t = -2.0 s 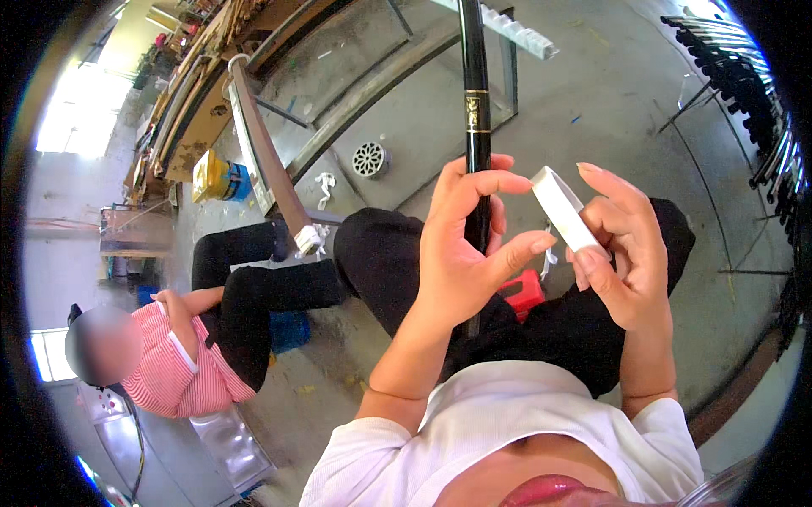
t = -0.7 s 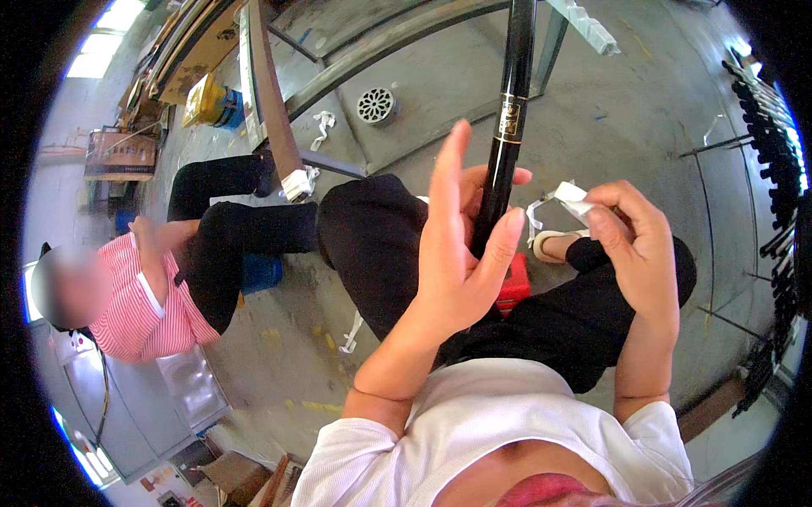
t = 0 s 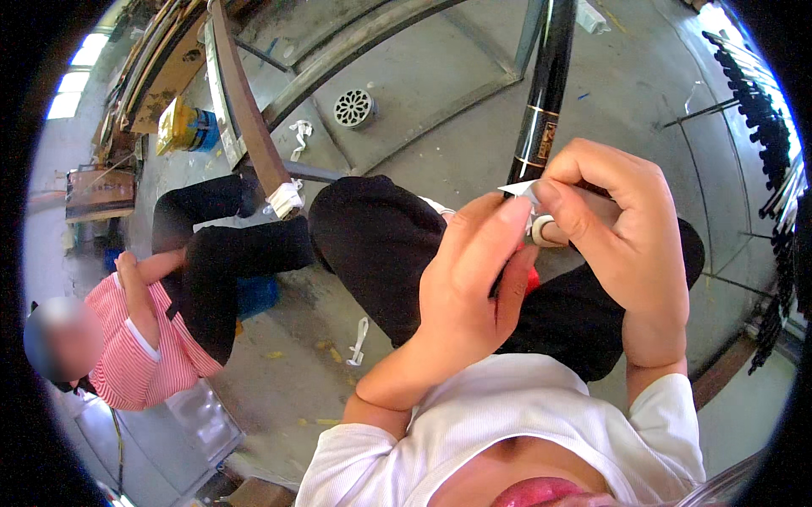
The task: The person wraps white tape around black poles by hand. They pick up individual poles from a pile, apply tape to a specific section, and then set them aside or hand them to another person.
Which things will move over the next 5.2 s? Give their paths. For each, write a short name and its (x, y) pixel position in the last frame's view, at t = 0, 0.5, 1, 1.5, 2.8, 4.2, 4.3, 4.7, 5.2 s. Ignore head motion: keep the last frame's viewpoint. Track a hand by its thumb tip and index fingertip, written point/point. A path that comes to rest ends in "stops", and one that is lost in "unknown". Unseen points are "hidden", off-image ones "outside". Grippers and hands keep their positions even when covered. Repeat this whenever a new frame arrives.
black pole with gold markings: (538, 133) (548, 148) (569, 164) (576, 167) (568, 169) (579, 181) (578, 182) (564, 174) (536, 166)
roll of white tape: (594, 205) (601, 220) (620, 240) (627, 243) (619, 238) (632, 250) (631, 251) (624, 233) (643, 259)
left hand: (525, 247)/(514, 192) (528, 258)/(519, 195) (538, 273)/(541, 213) (544, 281)/(540, 213) (536, 262)/(551, 209) (544, 283)/(538, 218) (542, 284)/(531, 223) (551, 304)/(511, 219) (547, 284)/(505, 241)
right hand: (542, 189)/(567, 203) (558, 202)/(582, 226) (583, 226)/(599, 246) (588, 231)/(604, 251) (578, 223)/(597, 240) (592, 240)/(611, 253) (592, 240)/(611, 253) (595, 233)/(598, 228) (633, 260)/(658, 260)

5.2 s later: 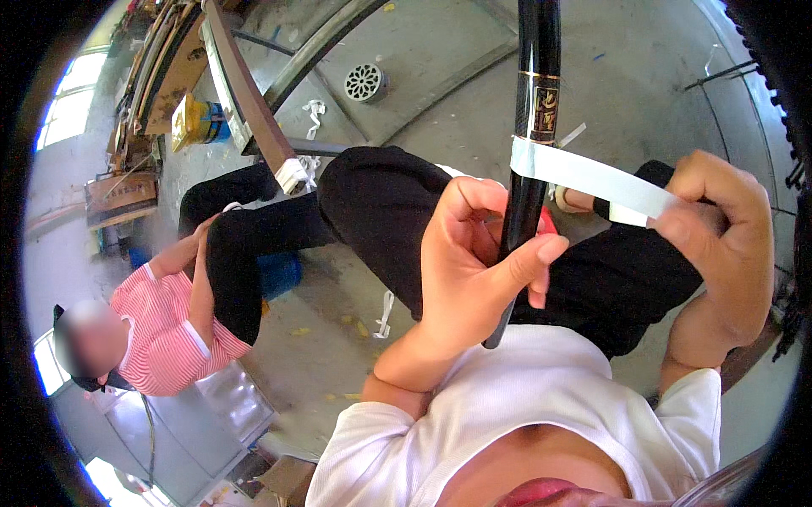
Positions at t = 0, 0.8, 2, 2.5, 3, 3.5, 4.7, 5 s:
black pole with gold markings: (537, 112) (559, 134) (570, 127) (589, 91) (603, 110) (626, 103) (636, 81) (646, 82)
roll of white tape: (666, 215) (666, 215) (558, 175) (544, 138) (548, 156) (570, 139) (577, 148) (575, 153)
left hand: (557, 244)/(510, 197) (554, 282)/(542, 225) (560, 255)/(557, 209) (551, 226)/(540, 194) (550, 214)/(541, 200) (557, 214)/(545, 188) (583, 215)/(579, 194) (579, 219)/(583, 214)
right hand: (654, 215)/(684, 219) (639, 213)/(670, 224) (567, 171)/(553, 172) (576, 144)/(555, 128) (580, 156)/(554, 140) (594, 155)/(579, 135) (604, 156)/(584, 137) (606, 166)/(586, 150)

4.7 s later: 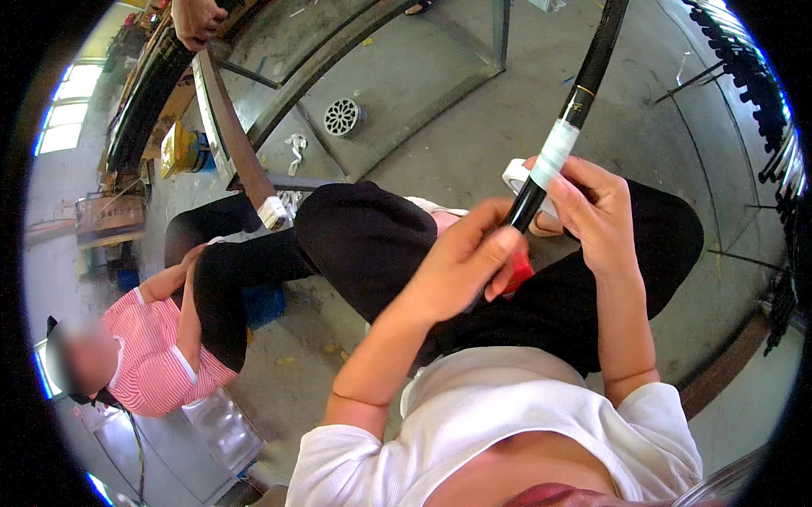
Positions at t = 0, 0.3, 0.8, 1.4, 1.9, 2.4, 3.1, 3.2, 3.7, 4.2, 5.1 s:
black pole with gold markings: (577, 108) (586, 107) (581, 98) (598, 94) (586, 84) (602, 102) (674, 115) (687, 125) hidden hidden hidden
roll of white tape: (523, 179) (521, 183) (523, 174) (514, 195) (524, 192) (540, 200) (581, 181) (602, 182) (599, 154) (596, 138) (604, 145)
left hand: (526, 241)/(528, 221) (521, 245)/(529, 240) (517, 223)/(495, 207) (518, 239)/(525, 234) (534, 240)/(501, 217) (520, 246)/(516, 218) (576, 219)/(604, 230) (592, 213)/(619, 241) (772, 193)/(762, 169) unknown
right hand: (547, 184)/(531, 167) (550, 193)/(533, 179) (542, 178)/(528, 157) (541, 204)/(527, 180) (539, 197)/(532, 176) (560, 213)/(555, 206) (616, 204)/(594, 183) (618, 194)/(604, 179) (531, 131)/(530, 124) (568, 139)/(565, 132) (578, 134)/(576, 132)

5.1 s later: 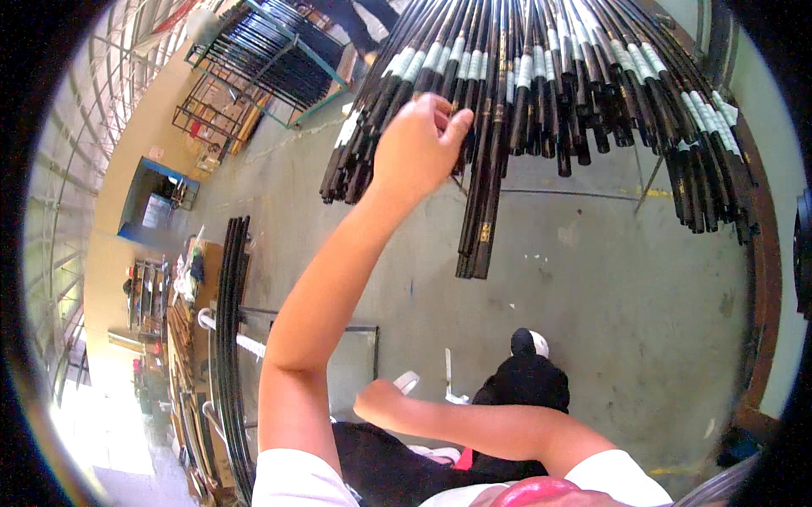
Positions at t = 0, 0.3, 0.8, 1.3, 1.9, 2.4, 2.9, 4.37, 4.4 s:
roll of white tape: (405, 384) (405, 393) (403, 403) (361, 460) outside outside outside outside outside
black pole with gold markings: (482, 146) (475, 146) (370, 169) (302, 453) (259, 494) (277, 500) (288, 504) (302, 506) (300, 505)
left hand: (466, 117)/(446, 115) (464, 167)/(479, 195) (393, 240)/(411, 235) (331, 490)/(325, 468) outside outside outside outside outside
right hand: (373, 411)/(374, 409) (373, 420)/(376, 418) (351, 430)/(343, 419) (365, 460)/(356, 453) outside outside outside outside outside

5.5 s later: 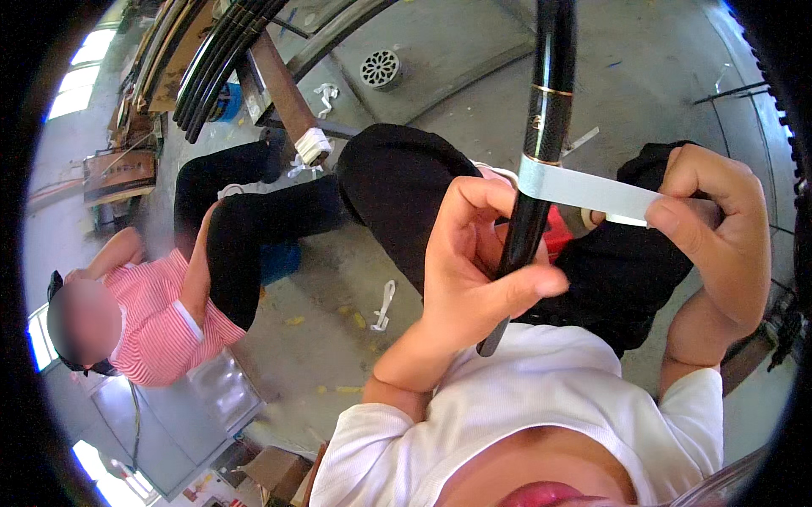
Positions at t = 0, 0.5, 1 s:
roll of white tape: (660, 213) (651, 205) (649, 230)
black pole with gold markings: (548, 124) (562, 131) (563, 133)
left hand: (556, 273)/(523, 211) (540, 254)/(545, 217) (561, 255)/(515, 214)
right hand: (648, 210)/(684, 217) (628, 204)/(663, 212) (637, 232)/(675, 236)

